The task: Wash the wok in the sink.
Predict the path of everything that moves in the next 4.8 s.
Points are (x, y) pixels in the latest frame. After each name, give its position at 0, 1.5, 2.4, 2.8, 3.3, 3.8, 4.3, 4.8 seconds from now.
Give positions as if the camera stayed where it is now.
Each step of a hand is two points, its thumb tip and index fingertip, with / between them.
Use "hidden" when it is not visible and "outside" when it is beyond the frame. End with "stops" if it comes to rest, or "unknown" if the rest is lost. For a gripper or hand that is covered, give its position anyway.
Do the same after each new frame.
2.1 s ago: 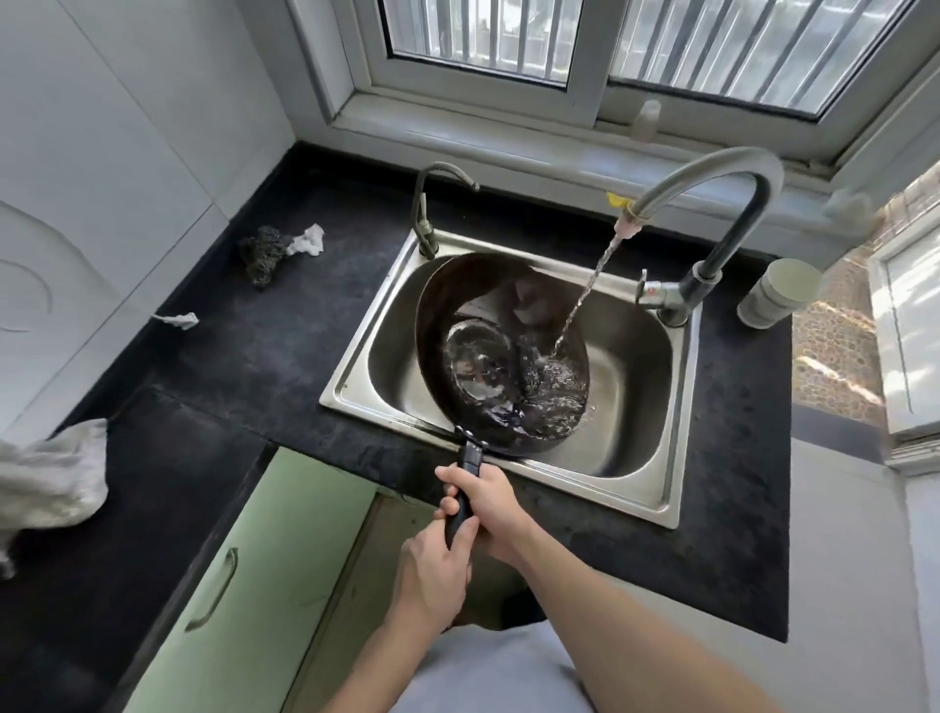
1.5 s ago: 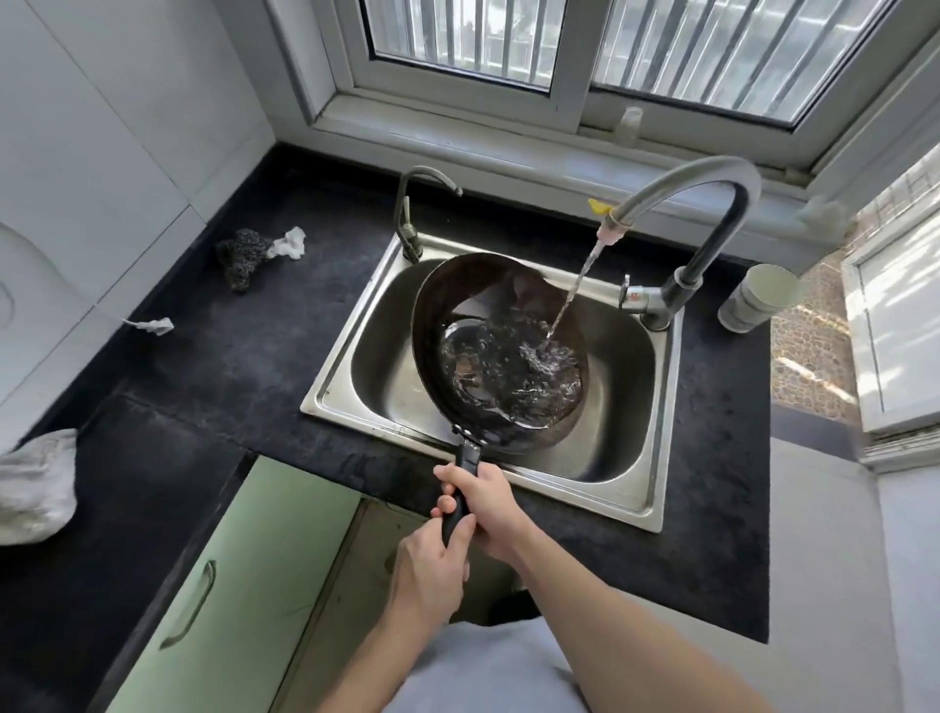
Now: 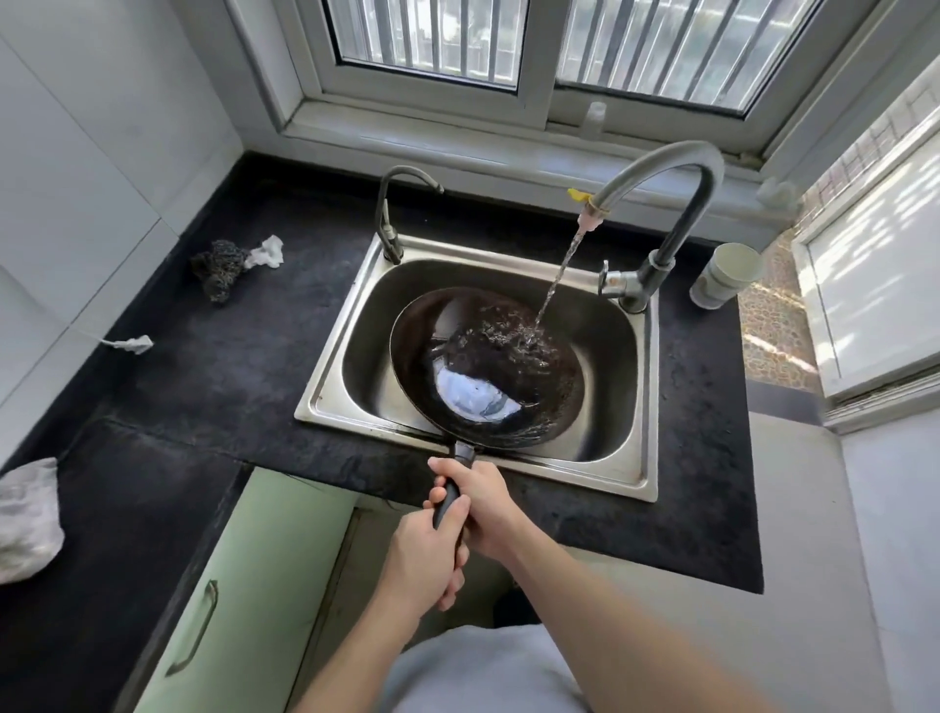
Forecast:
dark wok with black handle: (486, 369) (505, 358) (485, 347) (472, 344) (433, 335) (458, 333) (466, 359) (487, 355)
left hand: (460, 499)/(462, 550) (495, 519)/(502, 558) (461, 518)/(477, 540) (457, 499)/(487, 526) (457, 499)/(477, 527) (436, 509)/(438, 518) (469, 517)/(473, 539) (480, 510)/(484, 538)
right hand: (427, 471)/(443, 487) (462, 486)/(473, 490) (435, 481)/(448, 481) (428, 478)/(442, 482) (418, 467)/(430, 478) (404, 474)/(409, 468) (432, 473)/(435, 479) (447, 458)/(456, 473)

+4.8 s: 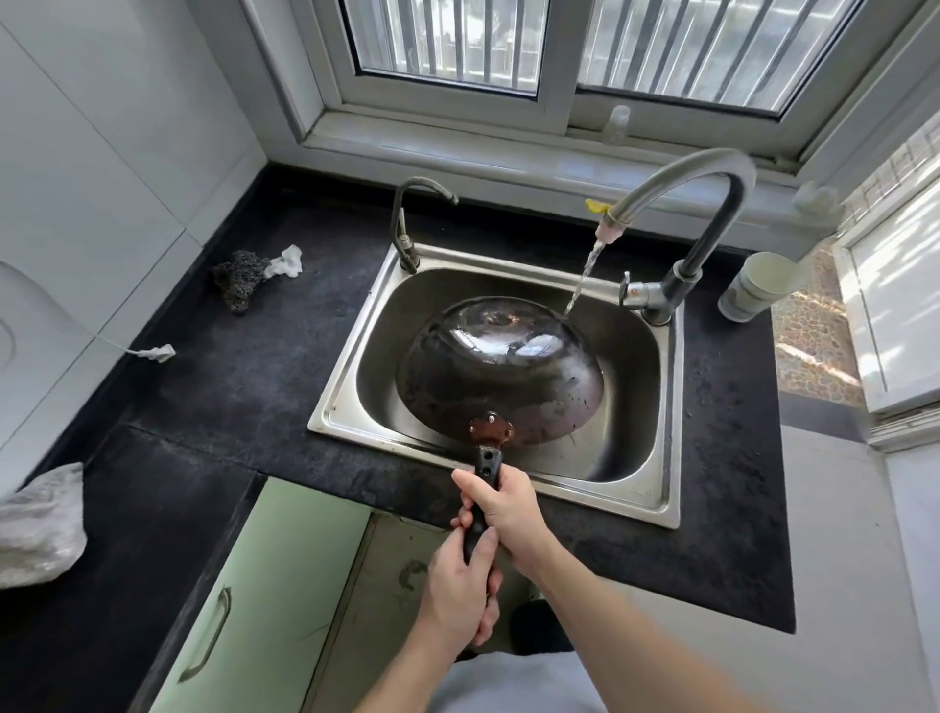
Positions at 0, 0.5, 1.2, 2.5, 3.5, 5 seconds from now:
dark wok with black handle: (499, 370) (536, 357) (555, 371) (581, 379) (597, 383) (603, 355)
left hand: (489, 533)/(493, 562) (523, 498)/(525, 520) (522, 498)/(511, 504) (541, 506)/(521, 503) (561, 519)/(556, 493) (595, 457)/(585, 471)
right hand: (457, 476)/(466, 492) (494, 446)/(507, 464) (505, 447)/(513, 468) (523, 449)/(533, 468) (538, 471)/(544, 483) (551, 415)/(562, 430)

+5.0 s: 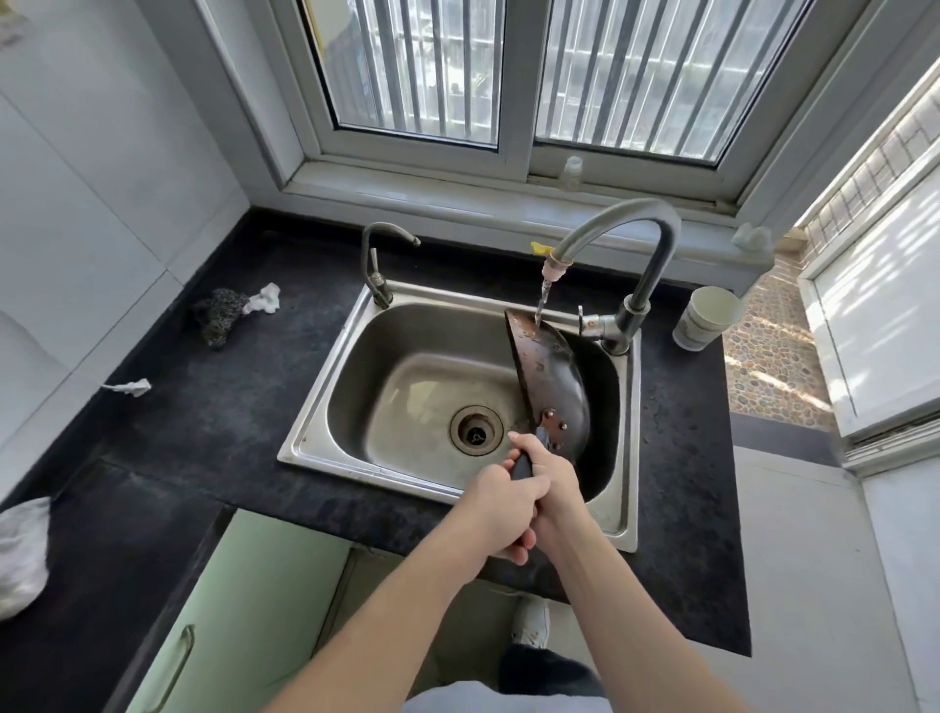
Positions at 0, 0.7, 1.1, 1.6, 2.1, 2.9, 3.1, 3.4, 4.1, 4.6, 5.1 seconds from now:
dark wok with black handle: (549, 384) (543, 385) (526, 387) (493, 397) (486, 385) (493, 377) (502, 367) (497, 361) (501, 372) (504, 353) (493, 357)
left hand: (540, 480)/(534, 495) (550, 494)/(536, 497) (529, 519)/(523, 512) (495, 535)/(500, 533) (495, 499)/(490, 518) (522, 464)/(518, 482) (538, 440)/(527, 453) (549, 434)/(540, 455) (565, 497)/(548, 501) (566, 449)/(554, 465) (547, 457)/(537, 470)
right hand: (504, 442)/(514, 455) (496, 435)/(512, 454) (488, 441)/(500, 460) (456, 474)/(467, 484) (435, 465)/(448, 478) (455, 429)/(481, 449) (469, 407)/(492, 428) (463, 409)/(494, 417) (477, 469)/(497, 462) (475, 417)/(498, 427) (464, 438)/(480, 436)

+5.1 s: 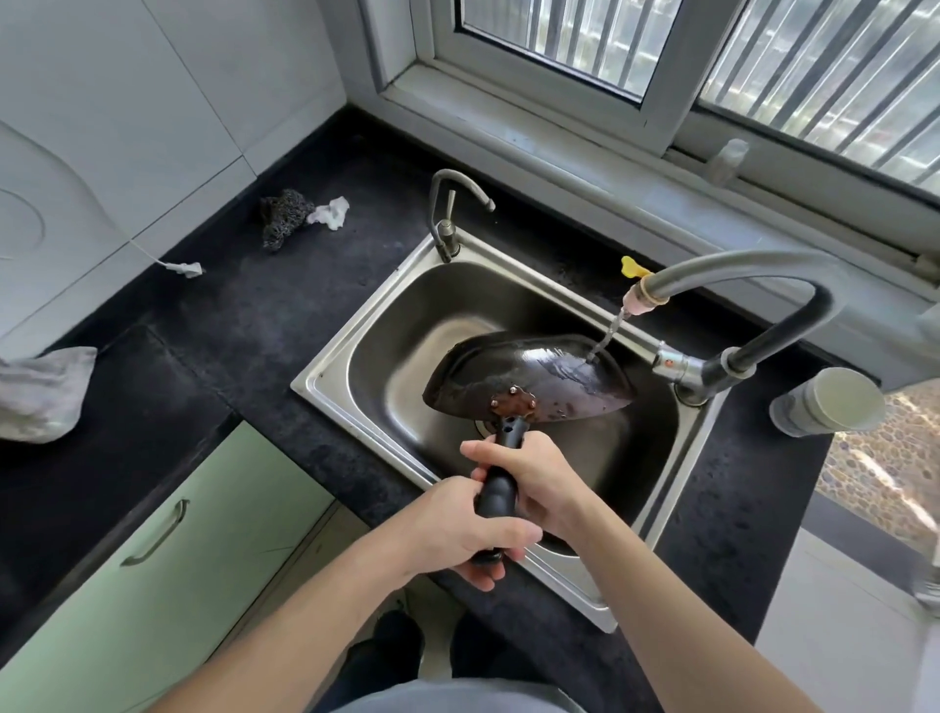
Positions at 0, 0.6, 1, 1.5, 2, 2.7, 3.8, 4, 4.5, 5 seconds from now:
dark wok with black handle: (526, 379) (473, 420) (474, 467) (517, 438) (497, 428) (475, 408) (507, 420) (512, 419) (485, 384) (484, 400)
left hand: (537, 529)/(523, 533) (411, 581)/(404, 601) (360, 604)/(363, 614) (389, 554)/(383, 545) (377, 510)/(368, 512) (370, 520)/(353, 540) (415, 568)/(404, 609) (414, 575)/(404, 620) (407, 574)/(396, 618) (402, 571)/(386, 618)
right hand: (461, 456)/(479, 460) (407, 470)/(403, 482) (387, 473)/(394, 517) (389, 471)/(408, 492) (372, 430)/(393, 458) (367, 440)/(375, 468) (401, 508)/(410, 539) (401, 517)/(415, 548) (388, 515)/(391, 552) (382, 509)/(393, 542)

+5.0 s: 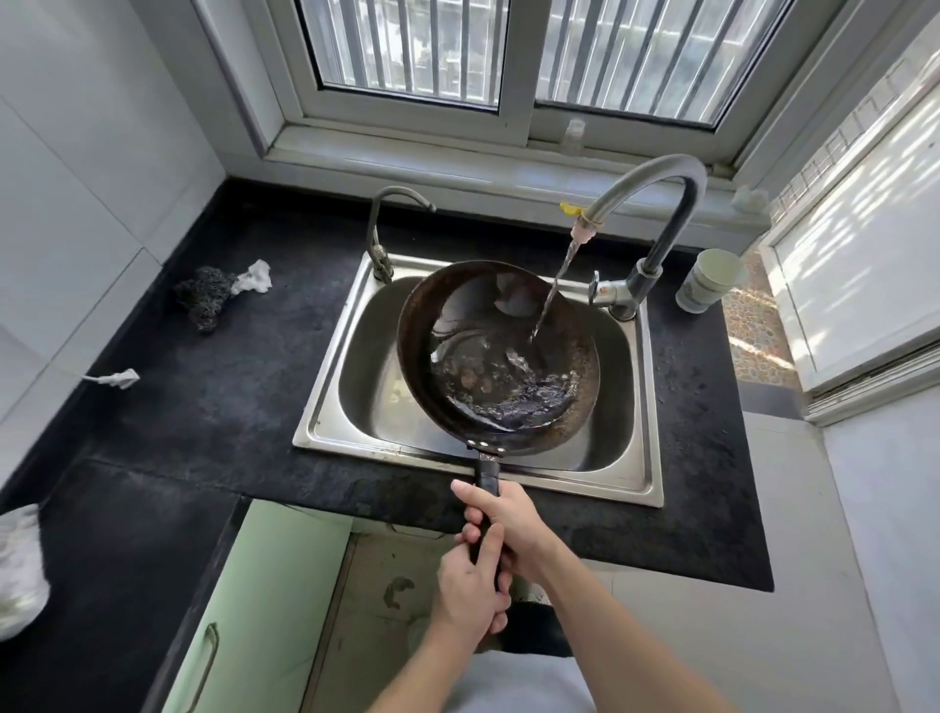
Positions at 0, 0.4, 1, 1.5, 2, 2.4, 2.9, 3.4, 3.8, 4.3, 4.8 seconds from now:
dark wok with black handle: (498, 357) (492, 366) (497, 368) (499, 365) (497, 364) (497, 369) (494, 373) (484, 363) (457, 367) (506, 375) (446, 377)
left hand: (496, 529)/(502, 574) (485, 528)/(493, 572) (483, 533)/(492, 572) (487, 529)/(495, 567) (488, 530)/(497, 567) (491, 532)/(496, 568) (485, 536)/(488, 566) (469, 547)/(469, 585) (447, 566)/(445, 609) (480, 549)/(480, 588) (447, 566)/(447, 607)
right hand: (451, 491)/(477, 509) (440, 497)/(466, 512) (543, 413)/(545, 435) (587, 275)/(610, 289) (605, 278)/(632, 293) (519, 469)/(529, 481) (434, 486)/(450, 507) (423, 484)/(448, 502) (404, 509)/(422, 518) (444, 501)/(461, 512) (402, 519)/(420, 527)

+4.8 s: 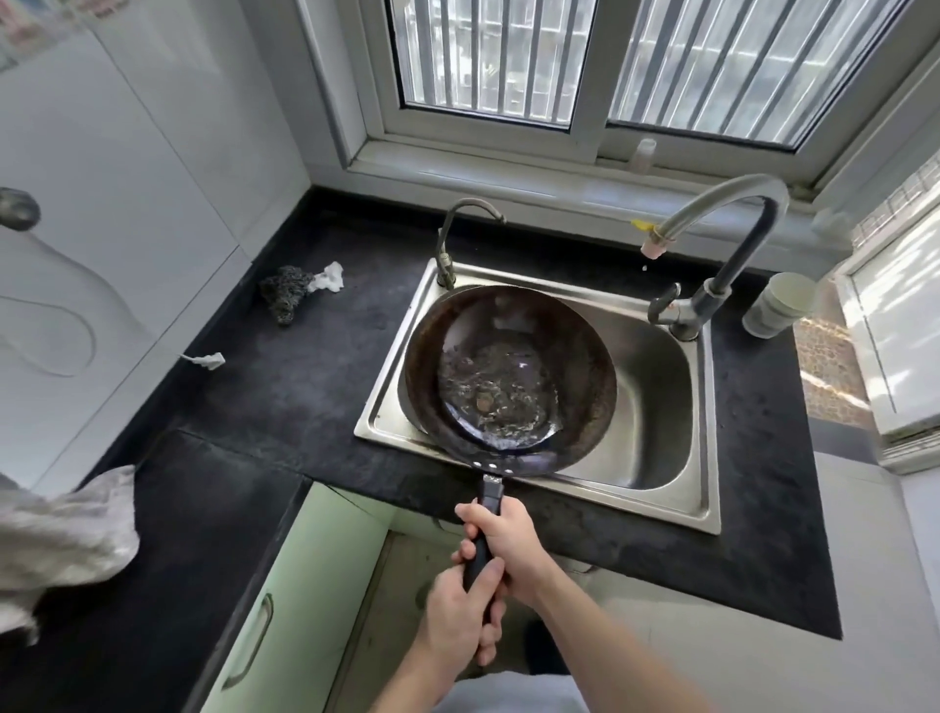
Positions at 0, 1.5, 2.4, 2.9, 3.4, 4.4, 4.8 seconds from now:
dark wok with black handle: (508, 381) (552, 369) (562, 363) (562, 357) (583, 359) (562, 359) (527, 367)
left hand: (498, 564)/(497, 604) (543, 543)/(545, 584) (560, 565)/(529, 550) (569, 550)/(588, 587) (564, 550)/(560, 559) (573, 566)/(568, 581) (572, 594)/(553, 595)
right hand: (456, 514)/(474, 523) (494, 499)/(523, 511) (503, 518)/(527, 523) (519, 520)/(537, 517) (520, 494)/(542, 512) (509, 494)/(537, 512) (477, 495)/(496, 510)

